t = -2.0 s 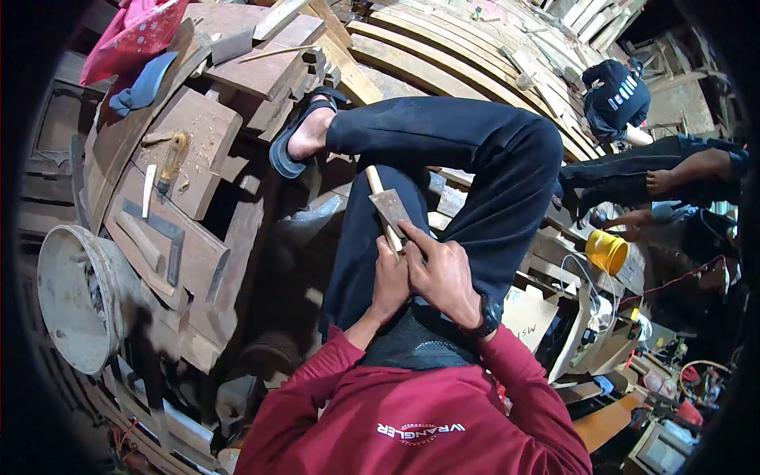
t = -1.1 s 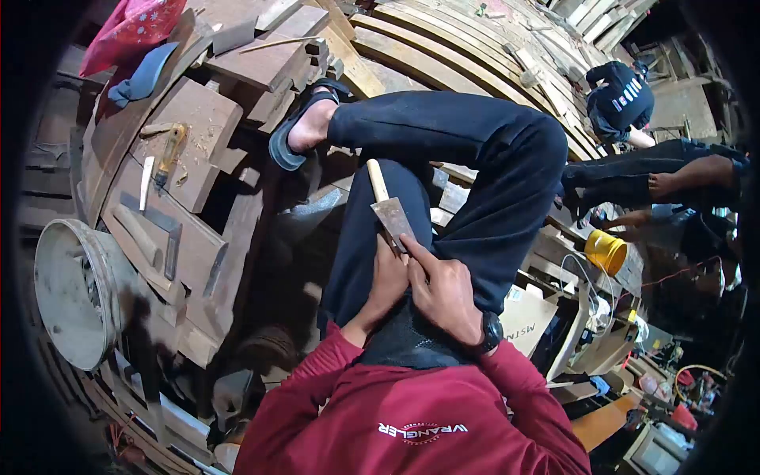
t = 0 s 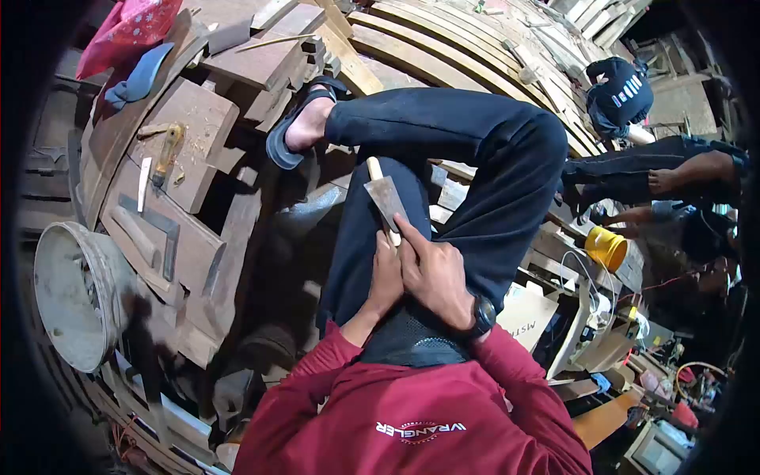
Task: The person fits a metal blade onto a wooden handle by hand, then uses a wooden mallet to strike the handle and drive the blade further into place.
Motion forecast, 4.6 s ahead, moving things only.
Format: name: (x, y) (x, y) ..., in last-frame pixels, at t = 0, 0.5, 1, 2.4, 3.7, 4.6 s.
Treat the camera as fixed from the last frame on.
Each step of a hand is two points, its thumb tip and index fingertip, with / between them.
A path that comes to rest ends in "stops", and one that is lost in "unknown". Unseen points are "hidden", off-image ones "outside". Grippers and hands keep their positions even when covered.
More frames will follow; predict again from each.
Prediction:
flat tapered metal blade: (386, 199) (394, 200) (387, 201) (413, 207) (411, 216) (411, 208)
pale wooden handle: (385, 203) (383, 203) (381, 203) (395, 197) (411, 194) (386, 195)
left hand: (412, 242)/(397, 233) (408, 238)/(398, 229) (412, 242)/(400, 230) (422, 253)/(414, 227) (419, 248)/(410, 229) (399, 234)/(398, 219)
right hand: (406, 246)/(401, 218) (412, 241)/(405, 215) (407, 241)/(401, 221) (412, 251)/(420, 217) (420, 253)/(421, 233) (421, 259)/(424, 224)

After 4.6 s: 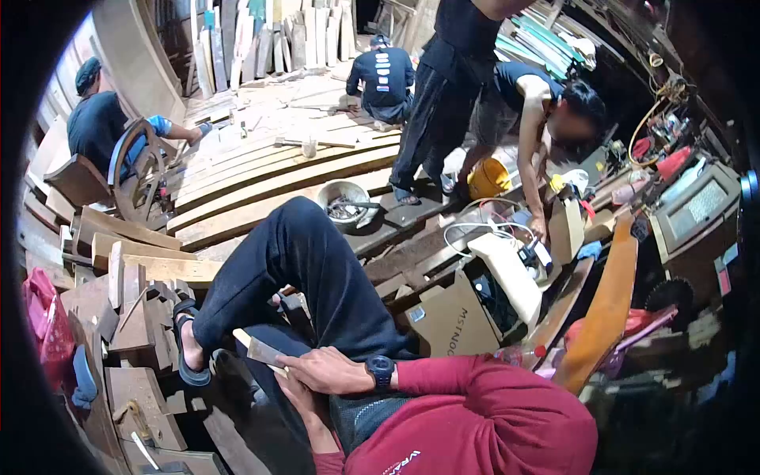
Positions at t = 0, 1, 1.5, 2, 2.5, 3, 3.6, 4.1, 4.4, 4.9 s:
flat tapered metal blade: (264, 353) (256, 357) (255, 357) (252, 352) (254, 354) (244, 345) (243, 353) (241, 351) (237, 347) (247, 360)
left hand: (288, 368)/(284, 357) (293, 363)/(285, 363) (300, 365)/(292, 365) (300, 359)/(284, 363) (295, 362)/(287, 364) (296, 363)/(283, 364) (294, 367)/(287, 363) (302, 365)/(280, 362) stops
right hand: (299, 374)/(282, 353) (288, 374)/(271, 355) (290, 374)/(274, 358) (280, 367)/(271, 354) (281, 369)/(271, 354) (272, 367)/(258, 347) (270, 376)/(258, 357) (265, 373)/(255, 353) (266, 370)/(257, 353) (272, 377)/(260, 360)

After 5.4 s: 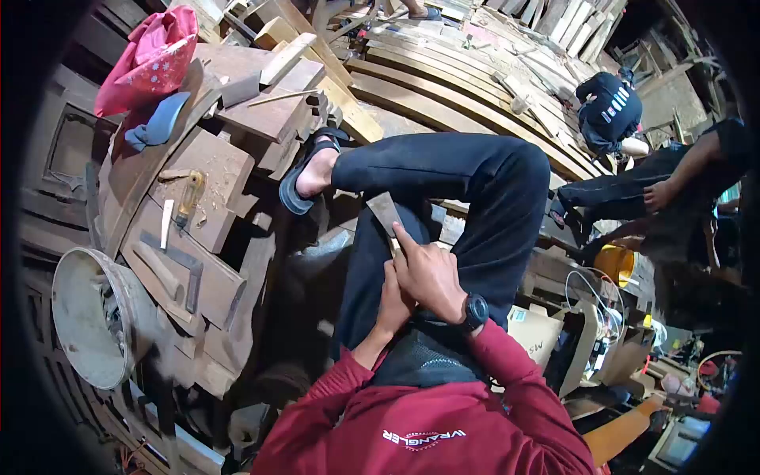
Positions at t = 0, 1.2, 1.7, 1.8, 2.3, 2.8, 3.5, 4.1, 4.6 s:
flat tapered metal blade: (385, 211) (393, 242) (386, 223) (392, 240) (390, 228) (393, 225) (393, 226) (399, 233) (396, 225)
left hand: (424, 279)/(405, 259) (409, 266)/(402, 258) (409, 270)/(406, 255) (407, 270)/(404, 257) (418, 282)/(401, 263) (419, 279)/(408, 262) (425, 276)/(418, 261) (419, 274)/(413, 261) (416, 266)/(410, 255)
right hand: (399, 257)/(400, 233) (410, 275)/(405, 254) (399, 266)/(398, 238) (403, 278)/(401, 250) (402, 270)/(401, 243) (400, 265)/(403, 236) (404, 263)/(399, 237) (408, 269)/(408, 246) (404, 269)/(405, 234)

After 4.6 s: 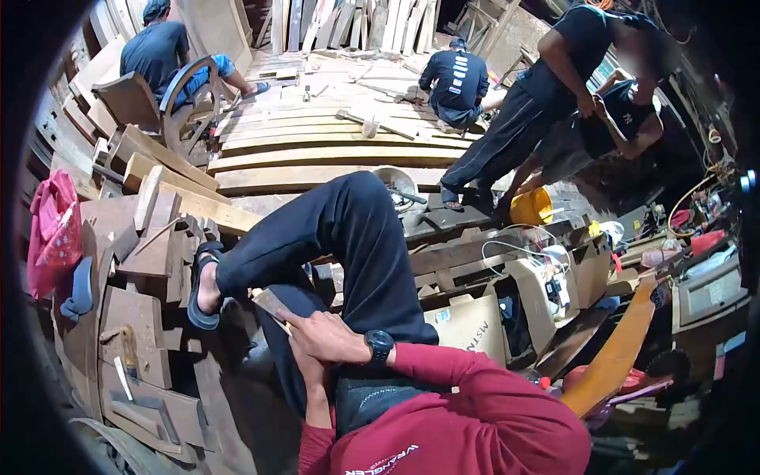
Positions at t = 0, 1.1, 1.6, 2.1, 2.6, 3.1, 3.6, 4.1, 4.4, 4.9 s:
flat tapered metal blade: (273, 305) (267, 301) (275, 314) (270, 312) (268, 303) (277, 314) (270, 301) (278, 320) (272, 316) (272, 313)
right hand: (297, 336)/(284, 309) (293, 326)/(283, 309) (299, 335)/(290, 320) (294, 336)/(285, 319) (293, 330)/(282, 310) (304, 337)/(292, 320) (296, 328)/(288, 310) (304, 343)/(292, 325) (299, 341)/(287, 323) (298, 337)/(288, 319)

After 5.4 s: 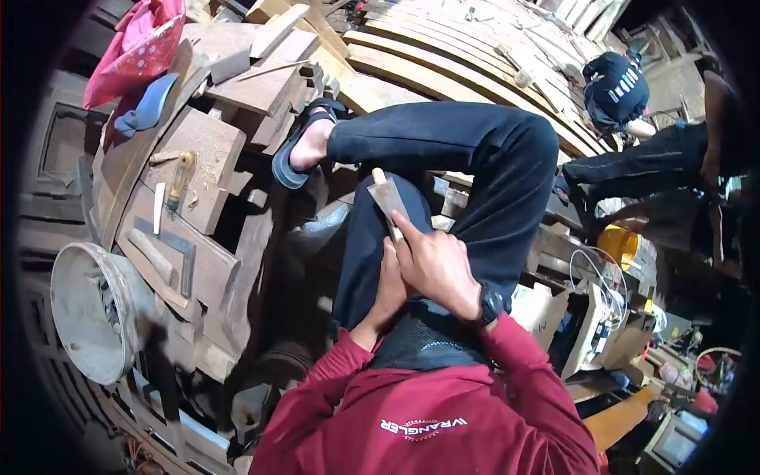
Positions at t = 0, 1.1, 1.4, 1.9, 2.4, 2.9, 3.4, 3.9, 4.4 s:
left hand: (422, 252)/(404, 232) (418, 243)/(403, 233) (418, 247)/(405, 234) (414, 239)/(405, 234) (418, 247)/(408, 238) (413, 241)/(405, 234) (417, 249)/(406, 236) stops

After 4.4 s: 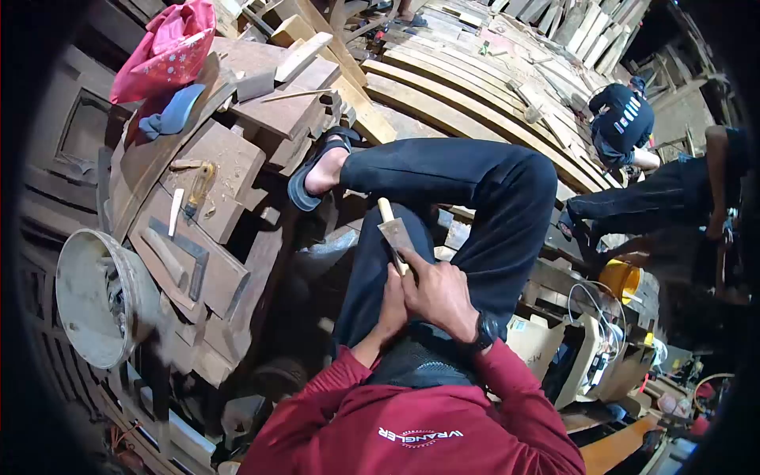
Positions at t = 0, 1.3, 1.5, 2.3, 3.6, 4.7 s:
right hand: (404, 273)/(403, 247) (419, 268)/(432, 272) (414, 258)/(427, 264) (422, 267)/(434, 273) (414, 261)/(429, 269) (418, 268)/(432, 275)

